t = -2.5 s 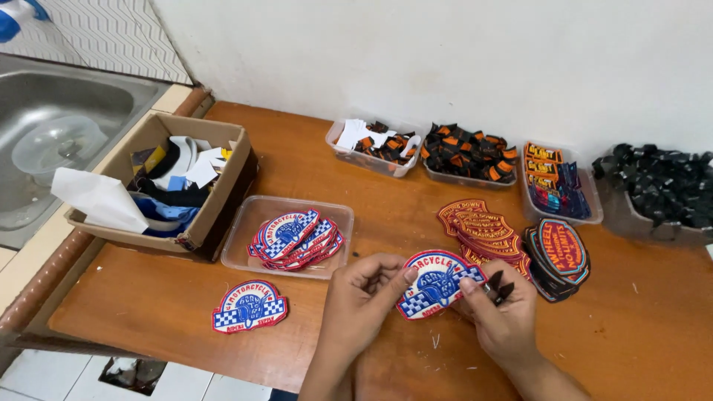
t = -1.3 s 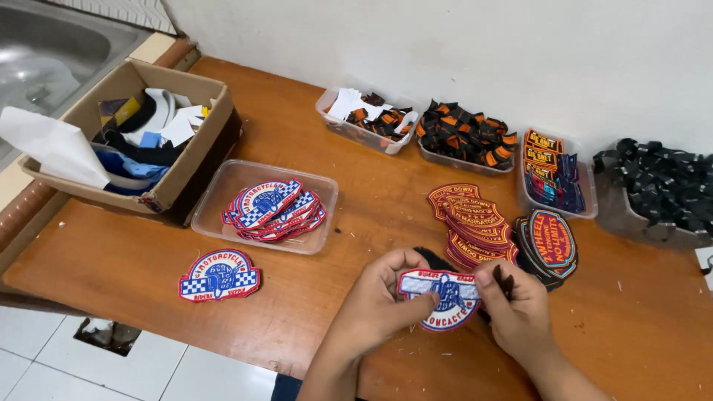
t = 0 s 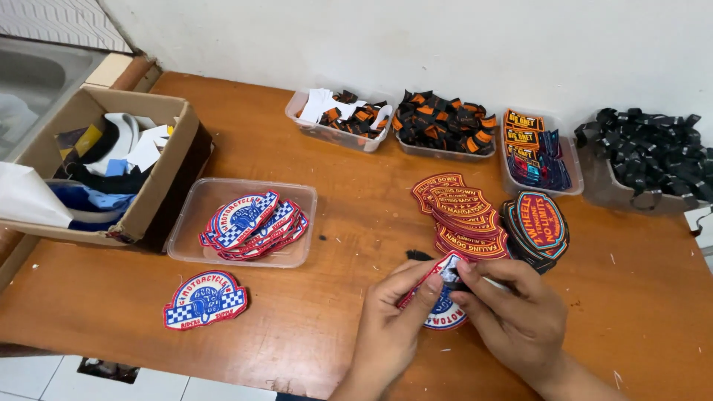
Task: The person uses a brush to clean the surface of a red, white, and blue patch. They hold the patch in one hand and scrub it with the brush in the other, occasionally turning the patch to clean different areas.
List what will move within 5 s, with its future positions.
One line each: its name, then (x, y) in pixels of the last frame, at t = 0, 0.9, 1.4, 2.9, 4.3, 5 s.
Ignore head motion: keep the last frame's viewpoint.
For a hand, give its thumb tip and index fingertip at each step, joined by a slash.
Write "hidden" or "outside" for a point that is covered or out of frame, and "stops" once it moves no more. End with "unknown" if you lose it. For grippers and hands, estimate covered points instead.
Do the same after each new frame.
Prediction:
red, white and blue motorcycle patch: (441, 292) (448, 292) (451, 295) (446, 279) (454, 267) (457, 268)
left hand: (438, 281)/(456, 263) (445, 288)/(450, 275) (444, 287)/(447, 274) (425, 270)/(426, 260) (425, 275)/(442, 271) (431, 281)/(444, 273)

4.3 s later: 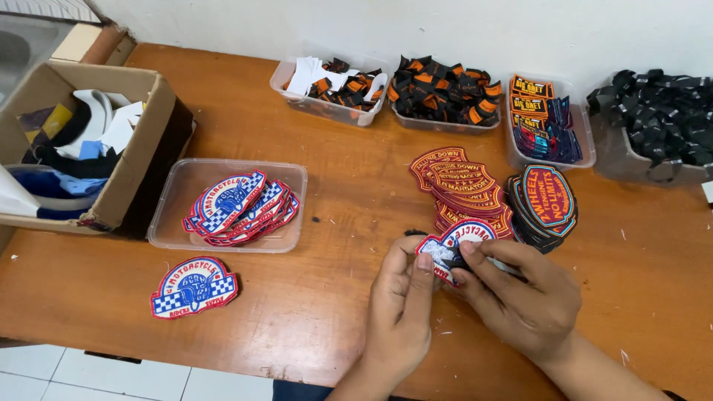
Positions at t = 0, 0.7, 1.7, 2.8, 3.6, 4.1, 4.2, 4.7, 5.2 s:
red, white and blue motorcycle patch: (457, 247) (460, 248) (464, 246) (461, 224) (461, 228) (463, 234) (465, 237) (460, 244) (460, 247)
small black thread snips: (472, 262) (475, 265) (464, 263) (472, 263) (466, 262) (464, 262) (464, 263) (460, 267) (458, 269)
left hand: (425, 257)/(444, 252) (431, 263)/(446, 254) (430, 259)/(448, 252) (432, 258)/(435, 240) stops
right hand: (462, 269)/(469, 250) (462, 269)/(471, 250) (465, 272)/(470, 260) (468, 265)/(473, 244) (464, 267)/(468, 255) (464, 267)/(471, 251) (462, 270)/(467, 254) (458, 272)/(461, 260) (458, 274)/(460, 263)

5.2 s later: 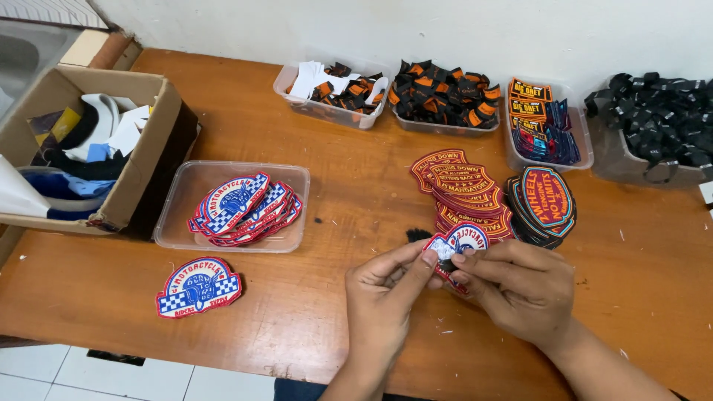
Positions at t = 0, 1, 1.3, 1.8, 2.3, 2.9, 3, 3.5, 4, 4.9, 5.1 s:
red, white and blue motorcycle patch: (458, 247) (467, 239) (466, 237) (474, 247) (459, 260) (451, 284) (451, 285) (446, 287) stops
small black thread snips: (457, 268) (497, 282) (495, 285) (529, 269) (505, 250) (488, 255) (488, 255) (481, 261) stops
left hand: (431, 257)/(432, 239) (437, 260)/(438, 252) (441, 261)/(442, 252) (439, 260)/(441, 248) (449, 266)/(449, 244) (451, 276)/(454, 252) (449, 274)/(454, 253) (447, 271)/(459, 253) (447, 272)/(457, 255) (447, 271)/(457, 256) (445, 274)/(453, 259)
right hand: (456, 274)/(458, 263) (480, 272)/(481, 276) (449, 277)/(455, 254) (501, 267)/(496, 262) (474, 240)/(479, 247) (465, 262)/(469, 239) (465, 263)/(471, 242) (462, 267)/(467, 253) (462, 265)/(468, 254) (462, 264)/(466, 257) (464, 265)/(473, 254)

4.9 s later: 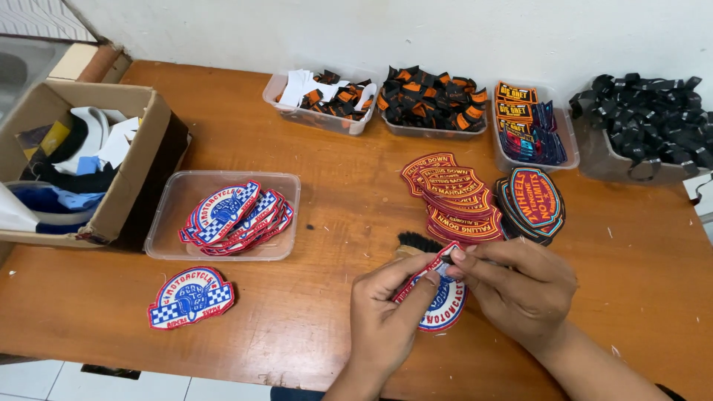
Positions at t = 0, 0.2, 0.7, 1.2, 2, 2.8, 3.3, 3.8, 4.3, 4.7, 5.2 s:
red, white and blue motorcycle patch: (436, 291) (436, 292) (436, 292) (446, 305) (438, 295) (439, 293) (436, 293) stops
small black thread snips: (468, 262) (471, 263) (493, 263) (493, 266) (491, 263) (499, 259) (499, 255) (470, 261) (463, 260) (463, 260) (473, 264)
left hand: (436, 273)/(446, 258) (435, 276)/(443, 261) (441, 272)/(446, 265) (453, 282)/(458, 274) (431, 267)/(446, 260) (432, 267)/(446, 260) (447, 273)/(452, 266) (436, 270)/(446, 258) (437, 271)/(444, 255) (436, 270)/(444, 259) (438, 271)/(447, 260)
right hand: (452, 266)/(455, 259) (453, 266)/(462, 256) (444, 274)/(454, 250) (462, 257)/(465, 268) (452, 266)/(460, 250) (463, 256)/(464, 251) (481, 256)/(471, 249) (457, 270)/(465, 247) stops

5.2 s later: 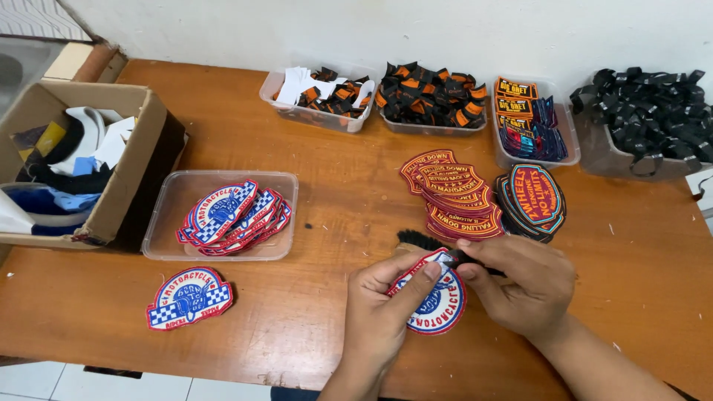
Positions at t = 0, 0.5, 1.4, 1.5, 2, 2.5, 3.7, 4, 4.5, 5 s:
red, white and blue motorcycle patch: (430, 292) (432, 294) (431, 295) (431, 294) (431, 293) (432, 293) outside outside outside outside
small black thread snips: (472, 262) (459, 260) (461, 261) (460, 260) (472, 262) (467, 260) outside outside outside outside
left hand: (437, 270)/(446, 258) (441, 273)/(448, 264) (439, 273)/(447, 264) (438, 272)/(446, 265) (437, 272)/(445, 260) (441, 272)/(447, 263) outside outside outside outside
right hand: (462, 268)/(464, 247) (459, 268)/(462, 254) (461, 269)/(465, 256) (460, 267)/(464, 256) (460, 270)/(465, 247) (463, 266)/(465, 252) outside outside outside outside

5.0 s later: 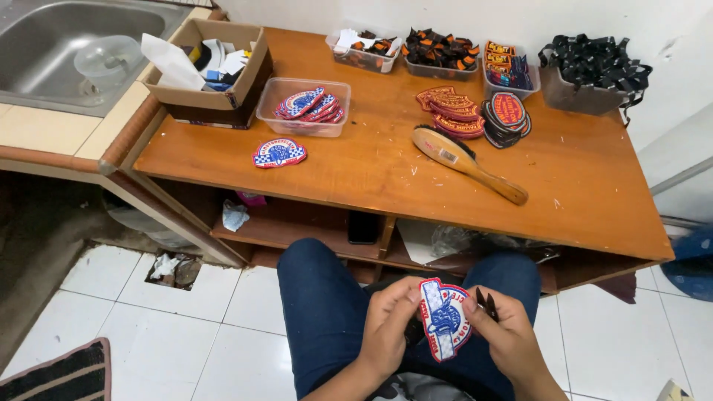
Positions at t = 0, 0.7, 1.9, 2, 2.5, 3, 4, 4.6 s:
red, white and blue motorcycle patch: (444, 319) (447, 327) (450, 332) (450, 332) (443, 314) stops
small black thread snips: (487, 305) (478, 305) (486, 310) (485, 310) (464, 316) (450, 312) (451, 308) (441, 309)
left hand: (418, 289)/(440, 298) (443, 315)/(450, 288) (437, 327)/(448, 296) (436, 323)/(448, 294) (432, 313)/(441, 286) (435, 310)/(446, 287) (433, 306)/(441, 284) (429, 308)/(440, 282)
right hand: (464, 298)/(471, 325) (462, 301)/(451, 316) (471, 307)/(456, 315) (471, 306)/(452, 312) (462, 329)/(464, 300) (450, 319)/(455, 298) (447, 312)/(451, 294) (441, 316)/(450, 298)

